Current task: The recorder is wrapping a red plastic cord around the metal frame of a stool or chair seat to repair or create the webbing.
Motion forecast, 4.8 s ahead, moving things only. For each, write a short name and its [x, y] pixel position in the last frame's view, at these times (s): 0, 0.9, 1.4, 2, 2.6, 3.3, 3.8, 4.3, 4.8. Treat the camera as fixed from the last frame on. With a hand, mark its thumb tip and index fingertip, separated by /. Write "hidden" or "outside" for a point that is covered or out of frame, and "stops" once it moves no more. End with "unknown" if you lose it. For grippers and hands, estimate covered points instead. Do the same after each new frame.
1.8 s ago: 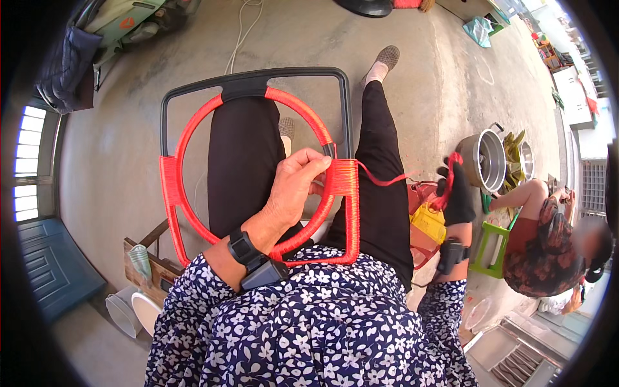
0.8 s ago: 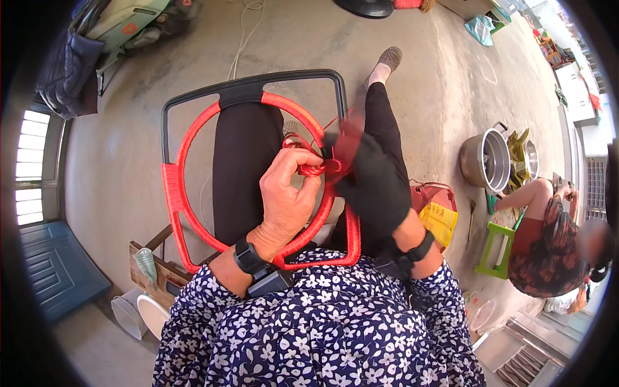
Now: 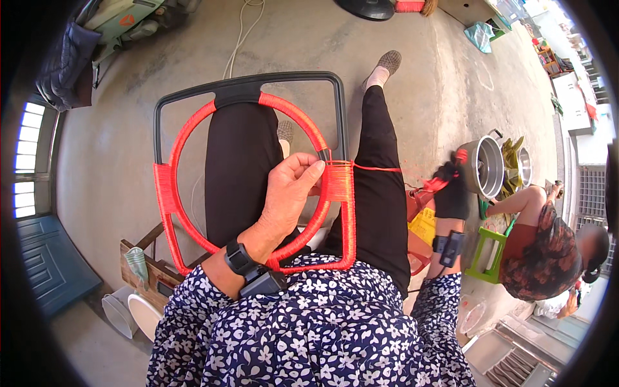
bundle of red plastic cord: [445, 174] [384, 176] [319, 155] [358, 160] [369, 190] [410, 197] [467, 190] [310, 167] [383, 156]
left hand: [320, 164]/[322, 164] [330, 169]/[333, 174] [298, 149]/[318, 156] [315, 163]/[324, 156] [319, 163]/[322, 162] [328, 166]/[326, 170] [318, 163]/[324, 167] [316, 173]/[317, 167] [313, 157]/[312, 154]
right hand: [459, 164]/[455, 156] [393, 151]/[385, 159] [350, 170]/[338, 151] [371, 176]/[364, 167] [377, 190]/[367, 179] [438, 170]/[421, 171] [460, 188]/[462, 176] [355, 156]/[359, 135] [393, 157]/[389, 142]

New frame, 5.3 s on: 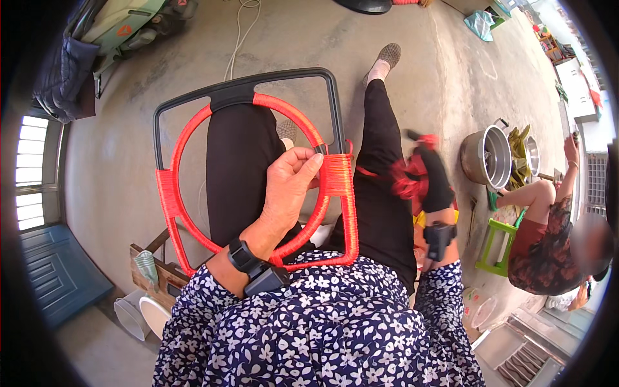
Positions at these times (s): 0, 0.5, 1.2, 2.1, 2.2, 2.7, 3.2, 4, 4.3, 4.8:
black seat frame partly wrapped in red cord: [253, 170] [251, 170] [256, 169] [243, 172] [236, 176] [238, 177] [246, 166] [245, 168] stops
bundle of red plastic cord: [412, 174] [379, 167] [371, 163] [388, 184] [379, 188] [370, 199] [415, 188] [302, 146] [325, 155] [432, 183]
left hand: [317, 157]/[320, 157] [317, 157]/[323, 161] [321, 157]/[326, 164] [339, 177]/[350, 164] [325, 184]/[337, 169] [299, 178]/[305, 187] [310, 163]/[322, 172] [314, 169]/[323, 167] [311, 165]/[322, 167] [308, 163]/[315, 162]
right hand: [428, 157]/[422, 151] [397, 139]/[382, 139] [376, 140]/[368, 147] [410, 151]/[395, 154] [401, 153]/[386, 158] [374, 167]/[368, 175] [412, 174]/[411, 169] [344, 183]/[339, 169] [356, 180]/[351, 165] [452, 175]/[439, 160]

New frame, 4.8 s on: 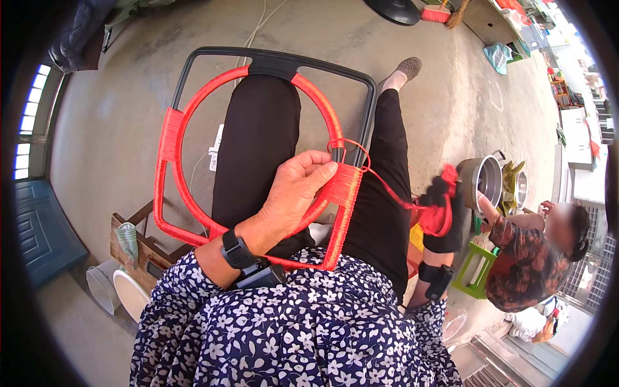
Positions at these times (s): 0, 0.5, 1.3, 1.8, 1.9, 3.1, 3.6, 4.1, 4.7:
bundle of red plastic cord: [438, 203] [409, 203] [465, 224] [362, 218] [358, 208] [452, 200] [387, 189] [396, 185] [396, 173]
left hand: [332, 164]/[337, 163] [330, 164]/[333, 157] [338, 162]/[340, 174] [332, 170]/[339, 167] [329, 176]/[334, 171] [321, 152]/[327, 150] [319, 152]/[322, 138] [321, 151]/[325, 140] [332, 155]/[338, 161]
right hand: [458, 199]/[448, 183] [412, 183]/[397, 177] [479, 210]/[472, 207] [361, 224]/[358, 206] [341, 208]/[339, 187] [460, 197]/[451, 190] [390, 185]/[379, 180] [389, 178]/[380, 172] [415, 159]/[414, 173]

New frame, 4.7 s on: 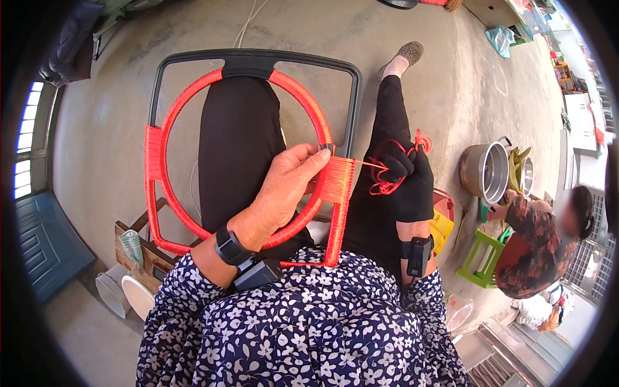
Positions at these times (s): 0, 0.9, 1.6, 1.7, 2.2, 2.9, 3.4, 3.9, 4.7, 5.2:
bundle of red plastic cord: [397, 166] [348, 133] [348, 146] [424, 160] [420, 188] [396, 164] [453, 200] [354, 211] [387, 163] [454, 180]
left hand: [325, 152]/[333, 157] [314, 140]/[314, 126] [325, 161]/[332, 158] [321, 156]/[331, 152] [324, 156]/[327, 149] [331, 160]/[328, 158] [326, 156]/[330, 165] [322, 175]/[329, 169] [316, 150]/[319, 145] [326, 150]/[329, 154]
right hand: [416, 152]/[416, 166] [384, 160]/[376, 137] [367, 170]/[365, 151] [421, 169]/[425, 157] [435, 176]/[422, 164] [397, 157]/[384, 173] [460, 184]/[457, 176] [335, 192]/[333, 171] [401, 172]/[396, 160] [452, 174]/[452, 159]

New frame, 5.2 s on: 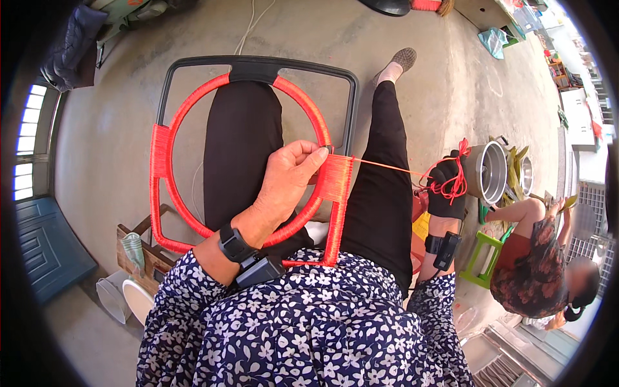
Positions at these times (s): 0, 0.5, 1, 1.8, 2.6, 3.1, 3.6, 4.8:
bundle of red plastic cord: [451, 178] [411, 178] [445, 153] [368, 157] [377, 180] [409, 179] [393, 166] [316, 154]
left hand: [324, 150]/[328, 154] [333, 155]/[340, 164] [303, 131]/[324, 145] [320, 152]/[329, 149] [325, 154]/[329, 154] [327, 157]/[331, 156] [330, 160]/[327, 159] [315, 165]/[319, 158]
right hand: [448, 172]/[448, 157] [416, 173]/[414, 167] [441, 156]/[441, 145] [391, 168]/[383, 154] [394, 168]/[391, 156] [419, 175]/[420, 152] [385, 169]/[390, 133] [346, 155]/[348, 132]

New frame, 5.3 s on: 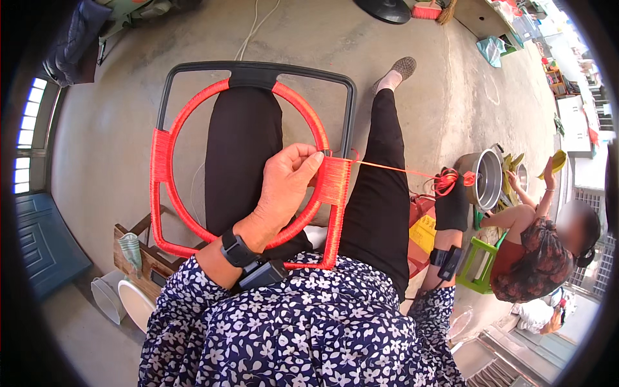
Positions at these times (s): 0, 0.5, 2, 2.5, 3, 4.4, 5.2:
bundle of red plastic cord: [451, 181] [369, 176] [314, 141] [444, 195] [389, 171] [368, 198] [326, 158]
right hand: [447, 175]/[443, 170] [371, 177]/[359, 176] [344, 174]/[334, 164] [469, 180]/[459, 162] [380, 163]/[371, 158] [377, 211]/[372, 194] [339, 172]/[336, 151]

